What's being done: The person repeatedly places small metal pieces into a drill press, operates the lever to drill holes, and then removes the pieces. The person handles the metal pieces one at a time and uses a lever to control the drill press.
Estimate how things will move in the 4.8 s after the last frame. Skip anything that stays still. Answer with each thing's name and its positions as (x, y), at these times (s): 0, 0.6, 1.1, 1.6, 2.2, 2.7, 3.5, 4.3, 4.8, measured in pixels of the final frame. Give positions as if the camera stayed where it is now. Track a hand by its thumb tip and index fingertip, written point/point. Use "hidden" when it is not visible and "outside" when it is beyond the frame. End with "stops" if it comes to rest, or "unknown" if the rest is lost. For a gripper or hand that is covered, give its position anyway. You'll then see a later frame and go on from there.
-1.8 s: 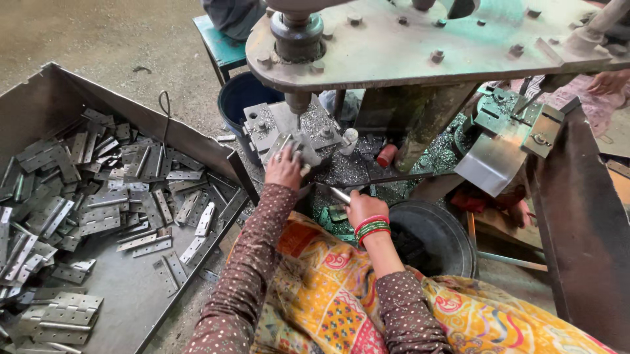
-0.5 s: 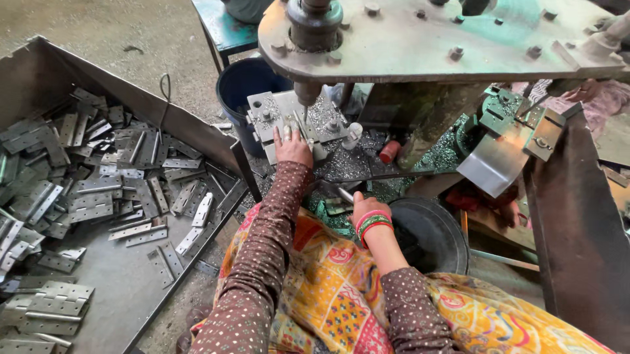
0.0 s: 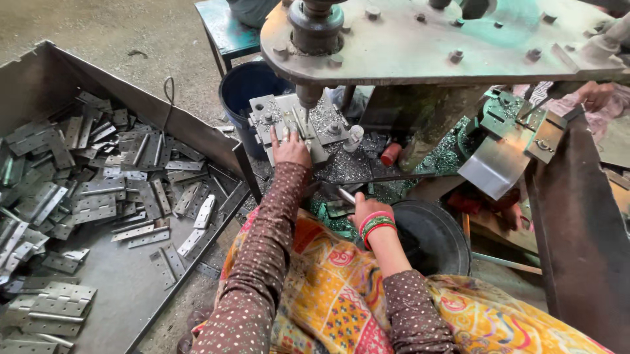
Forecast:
steel hinge: (294, 125) (292, 117) (293, 109) stops
steel hinge: (150, 202) (150, 202) (150, 202) (151, 191) (159, 200) (208, 125) (296, 153) (300, 153) (308, 141)
left hand: (302, 150)/(300, 149) (302, 148)/(301, 145) (284, 162)/(276, 155) (179, 198)/(151, 191) (160, 203)/(154, 206) (212, 149)/(198, 142) (302, 174)/(292, 155) (303, 173)/(291, 151) (311, 160)/(306, 160)
right hand: (358, 208)/(364, 203) (355, 206)/(367, 208) (358, 209)/(367, 210) (360, 194)/(371, 192) (360, 201)/(367, 197) (361, 199)/(367, 196) (356, 199)/(363, 196) stops

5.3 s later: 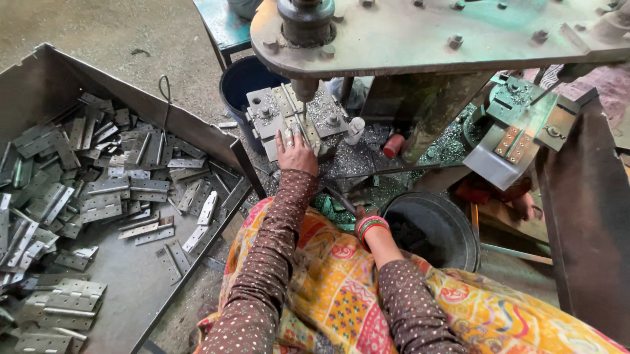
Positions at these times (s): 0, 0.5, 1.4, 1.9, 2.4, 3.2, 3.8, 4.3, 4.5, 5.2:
steel hinge: (301, 132) (303, 129) (297, 127) (292, 117) (291, 99) (302, 129) (302, 146) (304, 137) (303, 123) (299, 128)
left hand: (306, 149)/(302, 145) (306, 149)/(303, 143) (303, 146)/(302, 146) (303, 144)/(302, 145) (301, 139)/(299, 140) (307, 143)/(301, 142) (307, 171)/(294, 153) (308, 151)/(303, 148) stops
right hand: (359, 205)/(373, 212) (358, 205)/(370, 209) (360, 210)/(367, 206) (357, 204)/(369, 209) (358, 213)/(367, 210) (354, 200)/(364, 192) (355, 199)/(363, 193) (357, 212)/(368, 205) (360, 208)/(369, 213) (358, 207)/(368, 213)

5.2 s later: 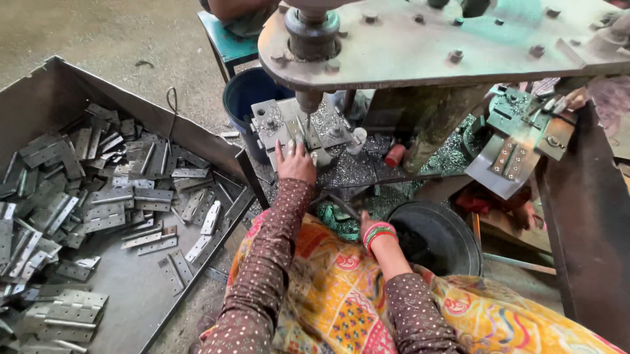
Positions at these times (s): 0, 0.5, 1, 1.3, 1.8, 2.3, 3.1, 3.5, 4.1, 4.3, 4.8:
metal drill press lever: (345, 206) (345, 201) (343, 203) (343, 195) (349, 196) (346, 186) (348, 188) (346, 192) (346, 192) (347, 191) (345, 213)
steel hinge: (302, 134) (299, 120) (296, 119) (294, 120) (294, 111) stops
steel hinge: hidden hidden hidden hidden hidden hidden (209, 201) (212, 173) (316, 154) (308, 140) (304, 142)
left hand: (310, 157)/(309, 156) (308, 146)/(303, 151) (308, 148)/(303, 152) (309, 149)/(303, 151) (277, 164)/(270, 158) (210, 175)/(194, 158) (197, 205)/(200, 201) (202, 177)/(194, 162) (331, 175)/(313, 160) (316, 158)/(307, 147) (312, 164)/(307, 160)
right hand: (359, 212)/(369, 219) (359, 223)/(367, 211) (360, 229)/(364, 211) (362, 212)/(368, 206) (358, 208)/(371, 207) (364, 199)/(372, 197) (365, 200)/(374, 199) (362, 203)/(369, 200) (363, 202)/(366, 200) (359, 206)/(367, 200) (362, 219)/(372, 227)

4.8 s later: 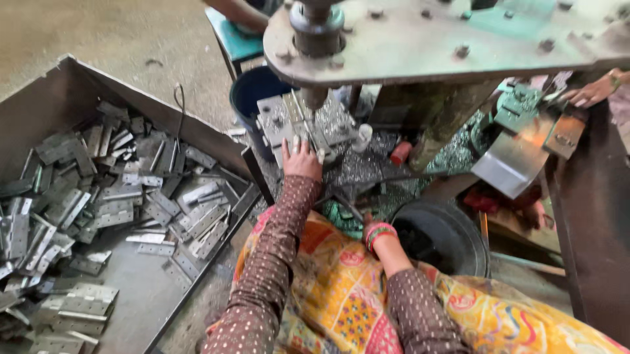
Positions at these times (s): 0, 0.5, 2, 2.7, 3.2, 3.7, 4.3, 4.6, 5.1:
metal drill press lever: (349, 206) (348, 195) (351, 194) (348, 184) (347, 182) (350, 183) (349, 197) (351, 189) (349, 188)
steel hinge: (308, 136) (303, 121) (303, 117) (320, 154) (311, 139) (315, 141) (310, 127) (307, 124) (301, 117)
left hand: (316, 157)/(311, 154) (312, 143)/(309, 140) (311, 143)/(308, 144) (319, 164)/(317, 153) (307, 142)/(305, 133) (316, 161)/(310, 148) (315, 149)/(311, 146) (313, 146)/(311, 144) (308, 141)/(305, 143)
right hand: (366, 213)/(376, 221) (364, 208)/(375, 215) (361, 208)/(374, 210) (357, 197)/(366, 190) (357, 197)/(366, 190) (358, 197)/(367, 191) (365, 212)/(372, 214) (366, 203)/(372, 207) (361, 198)/(373, 206)

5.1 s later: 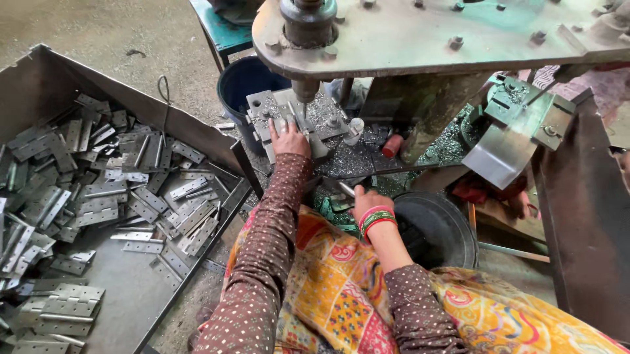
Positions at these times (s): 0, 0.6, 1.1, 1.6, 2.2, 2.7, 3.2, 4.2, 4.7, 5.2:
metal drill press lever: (343, 187) (346, 188) (352, 191) (343, 179) (345, 179) (346, 177) (346, 177) (341, 180) (341, 181) (339, 199)
steel hinge: (293, 116) (294, 110) (286, 101) stops
steel hinge: hidden hidden hidden hidden hidden (163, 236) (176, 243) (302, 136) (301, 131) (299, 130)
left hand: (301, 140)/(297, 142) (304, 139)/(302, 136) (280, 166)/(272, 159) (200, 212)/(189, 196) (198, 214)/(213, 195) (166, 242)/(149, 226) (170, 251)/(158, 237) (305, 159)/(310, 148) (303, 148)/(299, 139) (304, 149)/(300, 144)
right hand: (355, 197)/(366, 204) (357, 214)/(367, 200) (361, 209)/(372, 200) (358, 190)/(370, 186) (360, 191)/(370, 187) (360, 190)/(372, 186) (360, 190)/(372, 187) (354, 191)/(360, 187) (350, 195)/(359, 189) (350, 218)/(360, 214)

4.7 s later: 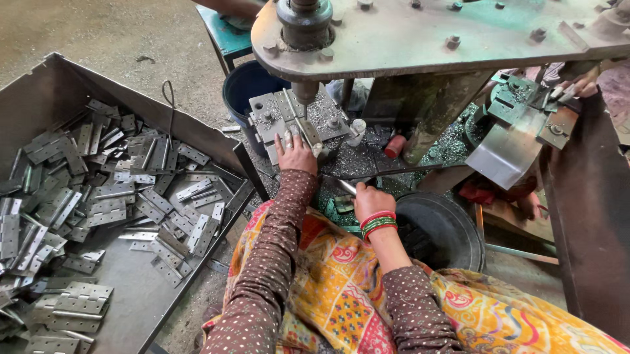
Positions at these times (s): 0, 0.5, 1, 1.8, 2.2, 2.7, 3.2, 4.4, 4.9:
metal drill press lever: (345, 185) (343, 203) (343, 197) (348, 191) (345, 200) (344, 185) (343, 185) (346, 205) (345, 205)
steel hinge: (304, 135) (302, 134) (299, 120) (294, 113) (290, 107) (314, 153) (285, 120) (304, 137) (299, 128)
left hand: (307, 152)/(303, 143) (307, 153)/(304, 149) (307, 148)/(305, 149) (304, 139)/(303, 138) (303, 135)/(300, 131) (322, 168)/(320, 162) (289, 133)/(285, 127) (311, 151)/(305, 147) (309, 150)/(307, 148)
right hand: (353, 199)/(363, 193) (354, 222)/(364, 218) (361, 212)/(371, 218) (359, 214)/(369, 203) (361, 222)/(363, 209) (354, 198)/(363, 191) (353, 201)/(363, 193) (362, 215)/(370, 210) (362, 212)/(373, 210)

